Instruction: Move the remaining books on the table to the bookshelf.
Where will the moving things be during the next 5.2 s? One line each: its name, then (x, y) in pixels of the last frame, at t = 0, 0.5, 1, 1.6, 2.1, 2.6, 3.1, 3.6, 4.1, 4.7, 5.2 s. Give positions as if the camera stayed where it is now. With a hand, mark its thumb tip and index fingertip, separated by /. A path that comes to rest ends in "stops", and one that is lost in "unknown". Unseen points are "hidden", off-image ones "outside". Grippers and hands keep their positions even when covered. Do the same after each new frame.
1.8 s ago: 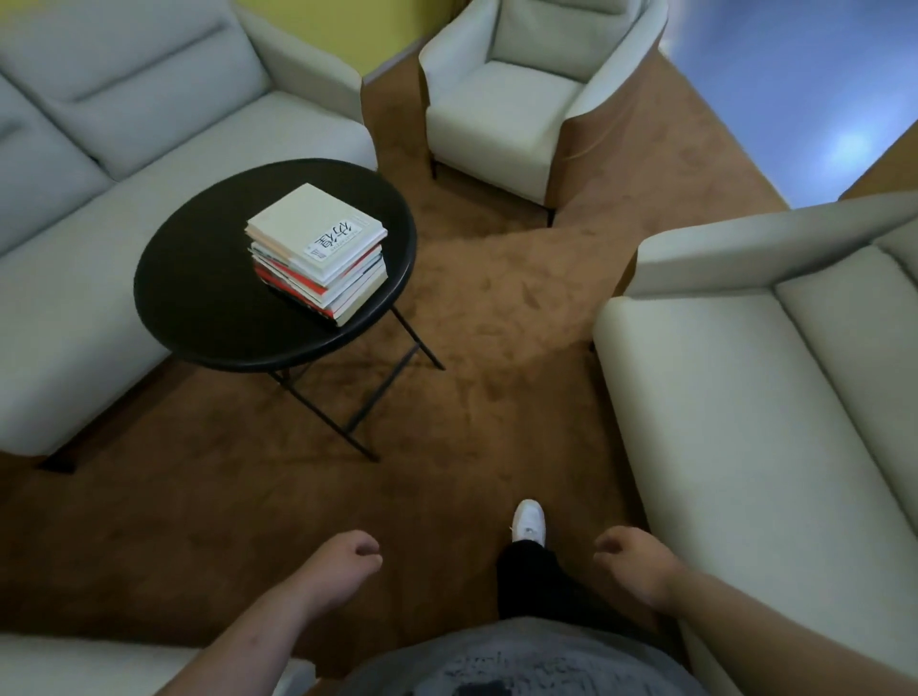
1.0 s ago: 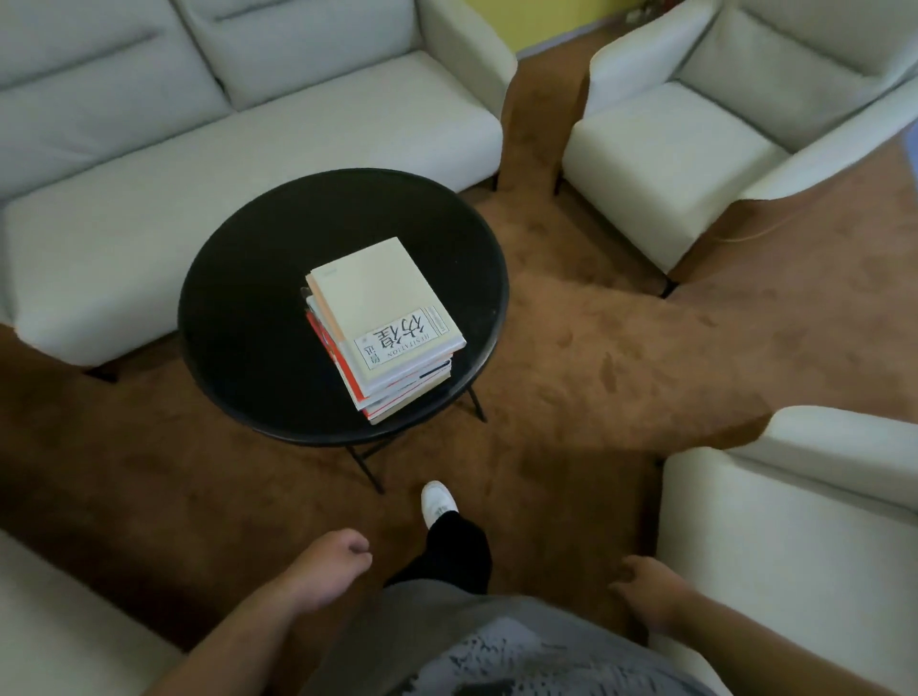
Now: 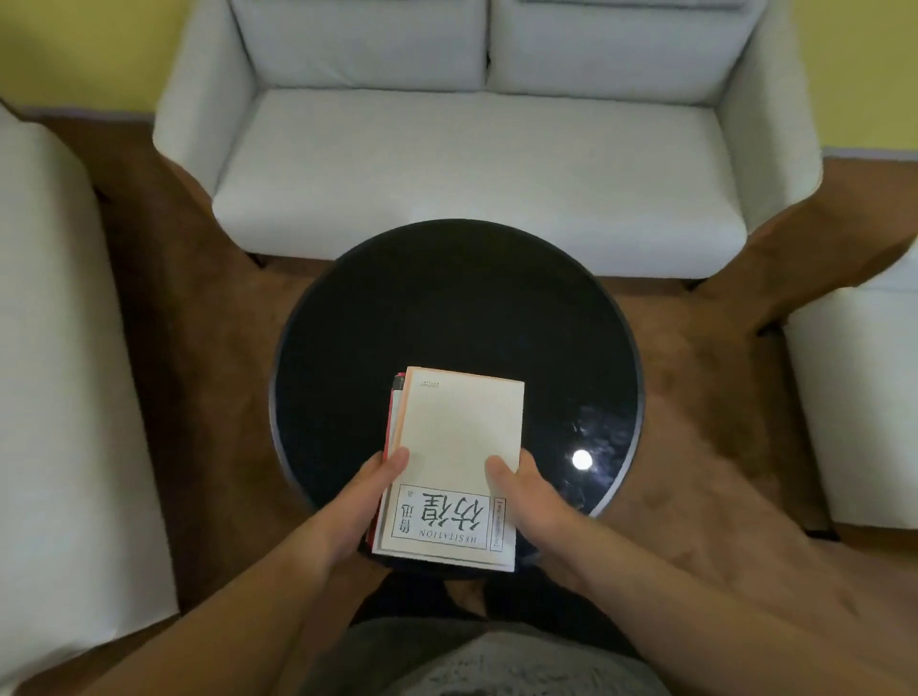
stack of assorted books: (453, 465) (456, 465) (464, 516) (469, 553) (467, 568) (384, 604) outside outside outside hidden hidden
left hand: (414, 444)/(413, 454) (422, 469)/(422, 468) (430, 538)/(425, 520) (436, 584)/(413, 561) (423, 597)/(410, 572) (331, 680)/(338, 625) outside outside unknown
right hand: (493, 456)/(496, 452) (481, 446)/(469, 469) (489, 497)/(482, 496) (508, 544)/(497, 533) (500, 572)/(490, 578) (401, 614)/(407, 586) outside outside outside unknown

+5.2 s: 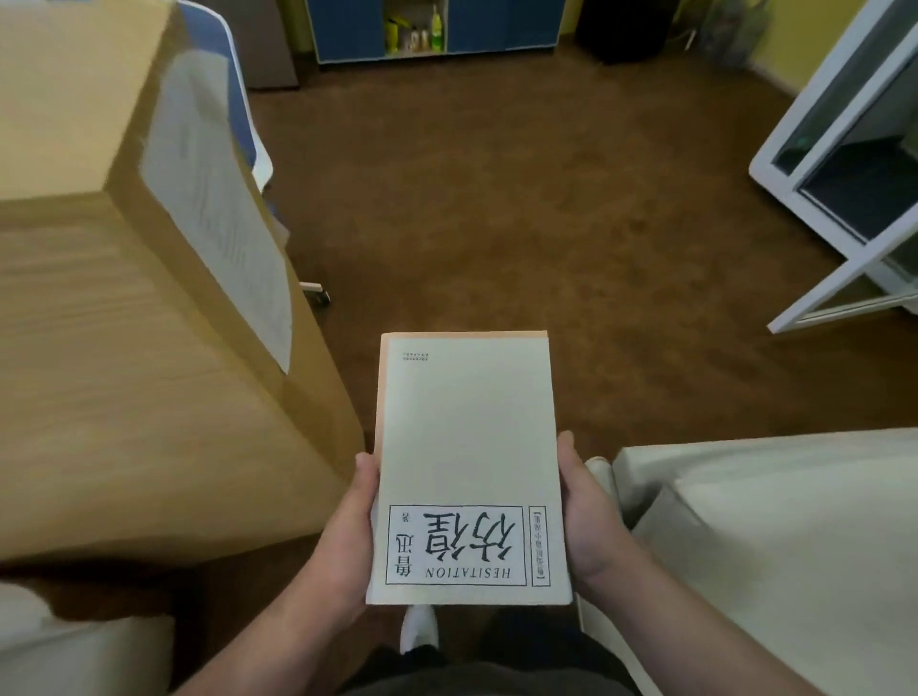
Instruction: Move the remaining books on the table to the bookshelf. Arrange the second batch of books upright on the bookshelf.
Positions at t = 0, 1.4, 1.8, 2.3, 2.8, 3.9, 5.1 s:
stack of assorted books: (468, 464) (380, 110) (340, 81) (220, 124) (98, 167) outside (48, 277)
left hand: (368, 451)/(446, 464) (349, 73)/(379, 116) (326, 45)/(332, 103) (207, 130)/(224, 153) (104, 178)/(124, 195) (30, 219)/(58, 264) (54, 222)/(89, 266)
right hand: (564, 432)/(497, 453) (409, 94)/(385, 129) (353, 59)/(339, 96) (214, 90)/(215, 122) (73, 143)/(85, 156) outside (16, 271)/(26, 336)

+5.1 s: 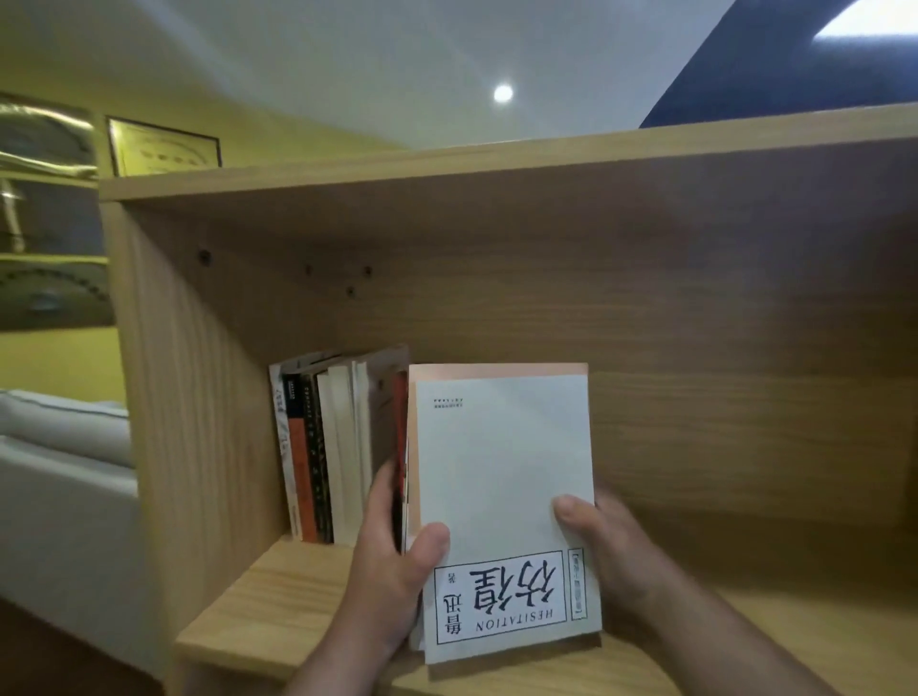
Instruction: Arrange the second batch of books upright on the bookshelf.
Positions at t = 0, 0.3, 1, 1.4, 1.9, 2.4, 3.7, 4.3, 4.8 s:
stack of assorted books: (499, 505) (480, 496) (429, 475) (422, 468) (428, 463) (429, 453) (421, 447) (421, 455) (421, 455)
peach and cream pair of books: hidden hidden (472, 478) (474, 464) (482, 455) (482, 452) (515, 452) (580, 477) (538, 473)
red and blue pair of books: hidden hidden (399, 480) (407, 470) (418, 464) (422, 457) (441, 440) stops
left hand: (467, 509)/(421, 451) (485, 532)/(405, 440) (398, 495)/(356, 430) (414, 527)/(355, 436) (394, 504)/(364, 523) (432, 519)/(424, 507) (430, 567)/(452, 486) (538, 488)/(528, 473) (498, 469)/(497, 476)
right hand: (540, 508)/(524, 485) (523, 480)/(520, 476) (440, 581)/(498, 466) (429, 559)/(482, 449) (443, 536)/(472, 443) (431, 535)/(475, 440) (481, 485)/(505, 448) (611, 504)/(600, 465) (576, 464)/(576, 466)

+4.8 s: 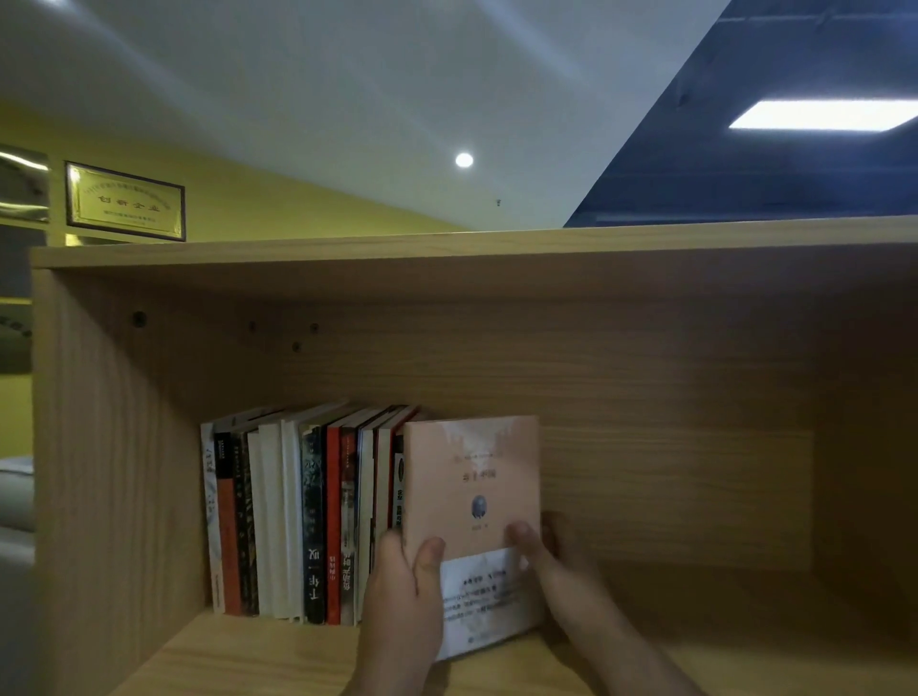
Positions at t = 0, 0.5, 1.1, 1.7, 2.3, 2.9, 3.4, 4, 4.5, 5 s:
stack of assorted books: (354, 514) (361, 512) (346, 507) (313, 522) stops
peach and cream pair of books: (473, 531) (430, 523) (351, 520) (365, 510) (307, 538) stops
red and blue pair of books: (374, 495) (374, 495) (374, 495) (359, 539) (345, 543) (273, 576) (202, 635) (487, 536) (421, 520) (365, 547)
left hand: (430, 529)/(429, 536) (457, 554)/(443, 543) (398, 568)/(360, 519) (394, 450)/(379, 420) (378, 467)/(346, 420) (330, 564)/(287, 552) (222, 634)/(215, 584) (398, 545)/(368, 482) (369, 612)/(346, 510) (359, 599)/(334, 503)
right hand: (508, 520)/(510, 522) (438, 585)/(458, 518) (394, 561)/(412, 504) (383, 576)/(419, 478) (391, 573)/(420, 486) (388, 586)/(409, 496) (369, 587)/(388, 500) (534, 530)/(533, 510) (454, 533)/(466, 524) (419, 596)/(439, 519)

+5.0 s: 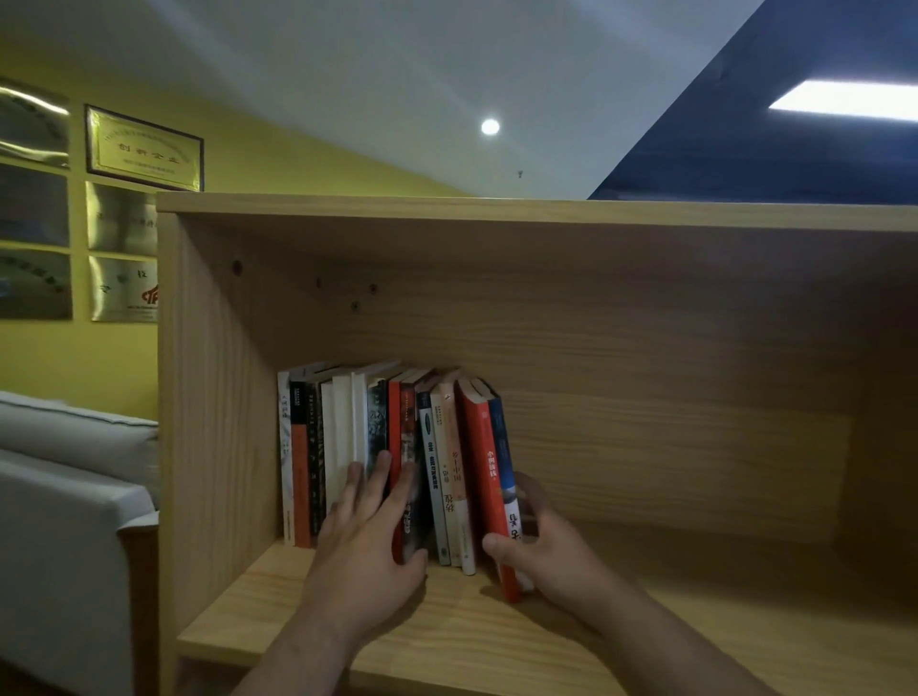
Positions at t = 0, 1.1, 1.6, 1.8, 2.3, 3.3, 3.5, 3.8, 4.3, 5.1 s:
red and blue pair of books: (491, 481) (490, 454) stops
pair of white books: (351, 426) (351, 426) (357, 482) (358, 481) (358, 478) (435, 535) (516, 519) (585, 495) (559, 501) (526, 466)
left hand: (427, 538)/(404, 451) (374, 405)/(349, 348) (369, 399)/(357, 366) (363, 402)/(342, 358) (363, 454)/(340, 433) (364, 499)/(368, 485) (443, 483)/(443, 466) (482, 514)/(483, 512) (477, 455)/(483, 466) (461, 520)/(424, 442)
right hand: (487, 538)/(503, 472) (449, 545)/(478, 473) (453, 544)/(480, 471) (451, 542)/(479, 471) (449, 541)/(476, 469) (514, 465)/(481, 489) (527, 481)/(519, 482) (590, 487)/(565, 493) (584, 551)/(587, 475) (500, 490)/(528, 479)

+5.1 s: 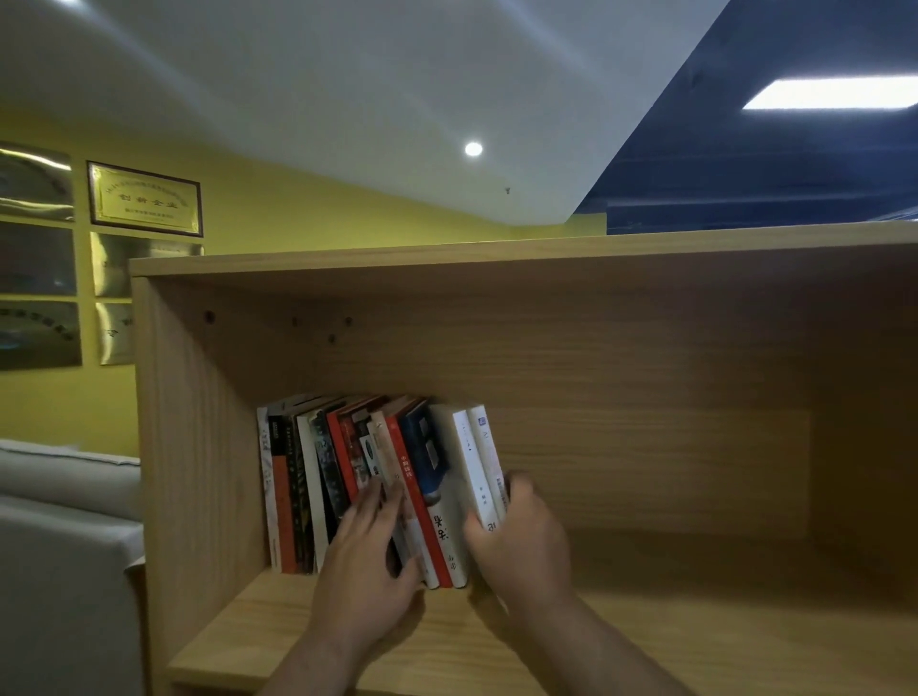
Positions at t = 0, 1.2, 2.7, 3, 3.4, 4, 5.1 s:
pair of white books: (476, 481) (452, 483) stops
blue paperback book: (314, 485) (314, 485) (294, 509) (281, 522) (211, 599) (505, 691) (490, 497)
left hand: (431, 536)/(393, 464) (420, 533)/(386, 463) (314, 502)/(301, 492) (302, 504)/(292, 496) (224, 554)/(227, 530) (335, 496)/(271, 432) (377, 508)/(332, 487)
right hand: (465, 505)/(492, 492) (428, 559)/(458, 471) (434, 554)/(468, 473) (433, 555)/(466, 474) (451, 526)/(459, 495) (563, 532)/(567, 513) (522, 478)/(518, 479)

